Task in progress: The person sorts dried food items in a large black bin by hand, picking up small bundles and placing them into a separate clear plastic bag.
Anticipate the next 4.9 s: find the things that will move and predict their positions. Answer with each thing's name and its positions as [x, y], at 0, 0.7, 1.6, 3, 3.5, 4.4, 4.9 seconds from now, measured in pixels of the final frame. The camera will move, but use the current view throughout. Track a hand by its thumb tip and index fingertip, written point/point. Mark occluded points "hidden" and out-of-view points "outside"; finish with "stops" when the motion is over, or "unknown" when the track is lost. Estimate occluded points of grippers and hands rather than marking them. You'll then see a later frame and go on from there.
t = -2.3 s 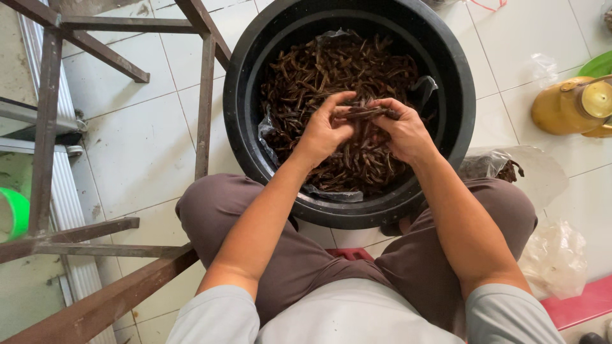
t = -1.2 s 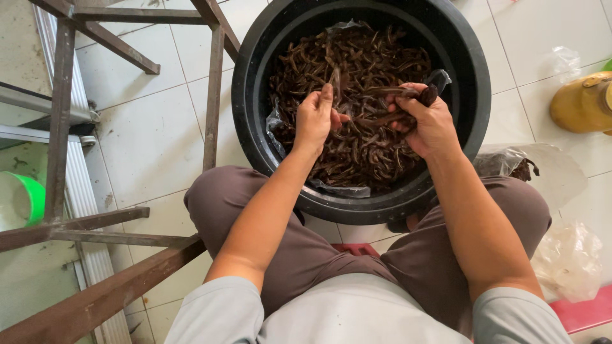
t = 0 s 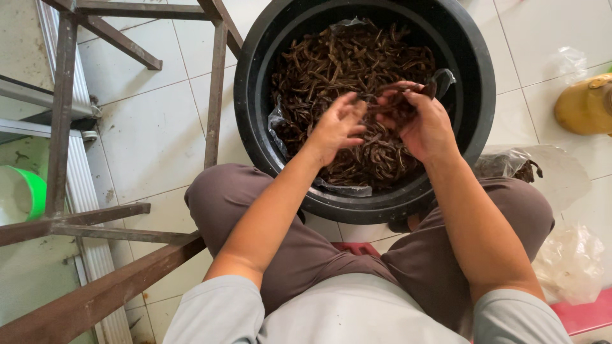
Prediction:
small bundle of dried brown strips: [406, 101] [404, 99] [400, 102] [438, 99] [418, 100] [402, 100] [383, 104]
left hand: [359, 107]/[353, 100] [370, 115]/[365, 105] [358, 94]/[359, 94] [192, 37]/[193, 49] [309, 90]/[296, 58] [362, 110]/[364, 103] [362, 104]/[366, 91]
right hand: [408, 91]/[399, 85] [399, 101]/[395, 84] [390, 113]/[388, 91] [425, 102]/[428, 83] [412, 104]/[405, 83] [400, 101]/[396, 85] [404, 95]/[387, 97]

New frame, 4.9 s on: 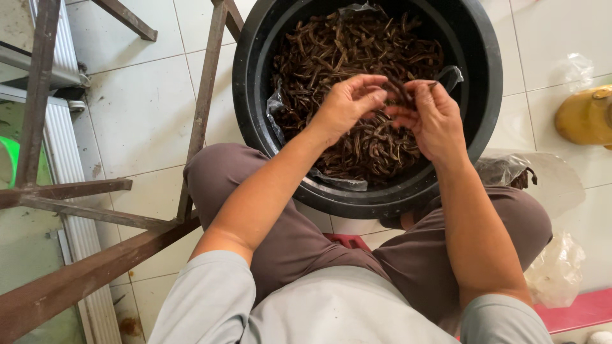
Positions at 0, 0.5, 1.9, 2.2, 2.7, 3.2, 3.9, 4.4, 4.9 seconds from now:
left hand: [382, 92]/[386, 80] [383, 80]/[379, 60] [335, 46]/[310, 24] [339, 42]/[312, 24] [347, 37]/[323, 19] [343, 38]/[317, 18] [333, 50]/[308, 29] [341, 58]/[318, 36] [344, 64]/[368, 83]
right hand: [427, 86]/[409, 87] [423, 69]/[436, 42] [322, 107]/[327, 84] [401, 74]/[413, 68] [346, 56]/[343, 29] [344, 69]/[317, 65] [392, 128]/[386, 105] [364, 167]/[375, 147] [407, 111]/[414, 87]

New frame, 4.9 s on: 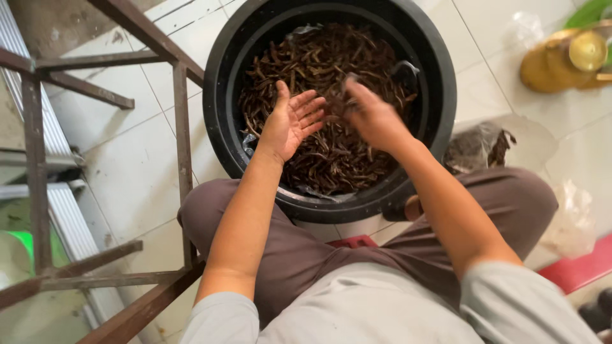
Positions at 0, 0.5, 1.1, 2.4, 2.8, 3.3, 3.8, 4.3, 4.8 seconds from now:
thick bundle of dried brown strips: hidden hidden [492, 138] [475, 96] [357, 91] [381, 77] [385, 79] [386, 83] [398, 77]
left hand: [281, 86]/[314, 94] [303, 100]/[282, 95] [306, 120]/[282, 112] [403, 121]/[394, 90] [332, 94]/[341, 89] [294, 95]/[271, 75] [340, 106]/[338, 87] [338, 89]/[325, 67] [340, 82]/[330, 69]
right hand: [354, 110]/[353, 87] [376, 117]/[382, 97] [489, 127]/[520, 130] [462, 100]/[463, 86] [349, 111]/[345, 90] [365, 92]/[365, 79] [366, 98]/[369, 83] [366, 95]/[359, 89] [382, 82]/[376, 76]

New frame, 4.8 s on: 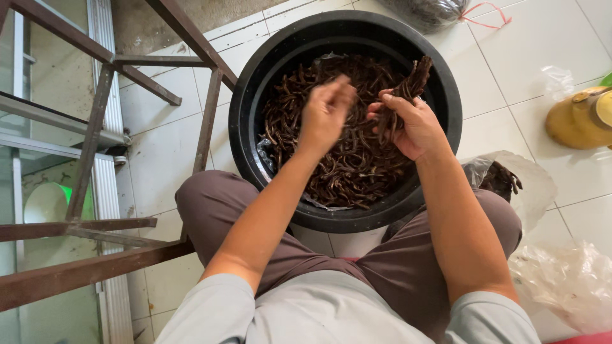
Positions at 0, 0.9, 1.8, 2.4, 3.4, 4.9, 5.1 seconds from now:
thick bundle of dried brown strips: [404, 96] [396, 104] [356, 97] [346, 98] [338, 104] hidden [296, 93]
left hand: [353, 95]/[347, 84] [369, 126]/[368, 110] [355, 94]/[369, 94] [358, 104]/[360, 98] [341, 124]/[339, 98] unknown
right hand: [389, 98]/[385, 94] [384, 99]/[382, 100] [360, 123]/[369, 98] [372, 111]/[373, 99] [358, 111]/[361, 100] [367, 253]/[363, 256] [365, 246]/[362, 247]

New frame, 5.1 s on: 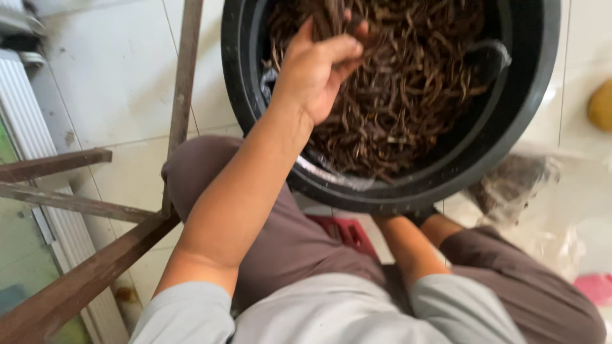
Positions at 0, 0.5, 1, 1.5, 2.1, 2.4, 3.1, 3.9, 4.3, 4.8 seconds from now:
thick bundle of dried brown strips: [330, 21] [340, 22] [383, 26] [398, 45] [414, 55] [412, 68] [394, 50] [410, 60] [403, 50] [418, 67]
left hand: [353, 45]/[349, 16] [363, 54]/[357, 28] [393, 71]/[394, 33] [405, 89]/[411, 55] [406, 76]/[420, 68] [394, 68]/[417, 60] [392, 61]/[408, 54] [407, 67]/[427, 62] [402, 72]/[410, 57] [405, 70]/[417, 71]
right hand: [362, 211]/[358, 209] [360, 208]/[359, 207] [416, 214]/[401, 203] [431, 77]/[437, 67] [425, 62]/[424, 50] [472, 59]/[471, 50] [488, 77]/[522, 43] [432, 79]/[438, 62] [454, 77]/[460, 73] [416, 92]/[435, 74]

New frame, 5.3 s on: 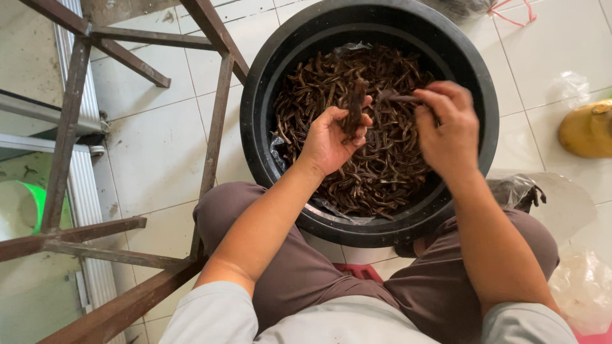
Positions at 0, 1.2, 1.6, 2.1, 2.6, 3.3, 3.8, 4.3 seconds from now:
thick bundle of dried brown strips: [354, 110] [380, 111] [381, 111] [369, 122] [360, 124] [355, 117] [361, 138] [369, 135]
left hand: [344, 110]/[368, 100] [370, 123]/[388, 104] [378, 125]/[385, 100] [361, 109]/[377, 92] [351, 104]/[368, 89] [342, 104]/[359, 97] [364, 119]/[380, 115] [362, 110]/[383, 95]
right hand: [426, 102]/[424, 93] [386, 129]/[386, 117] [382, 131]/[385, 125] [409, 115]/[412, 101] [404, 130]/[404, 111] [406, 114]/[413, 109] [375, 119]/[376, 111] [378, 130]/[377, 121]

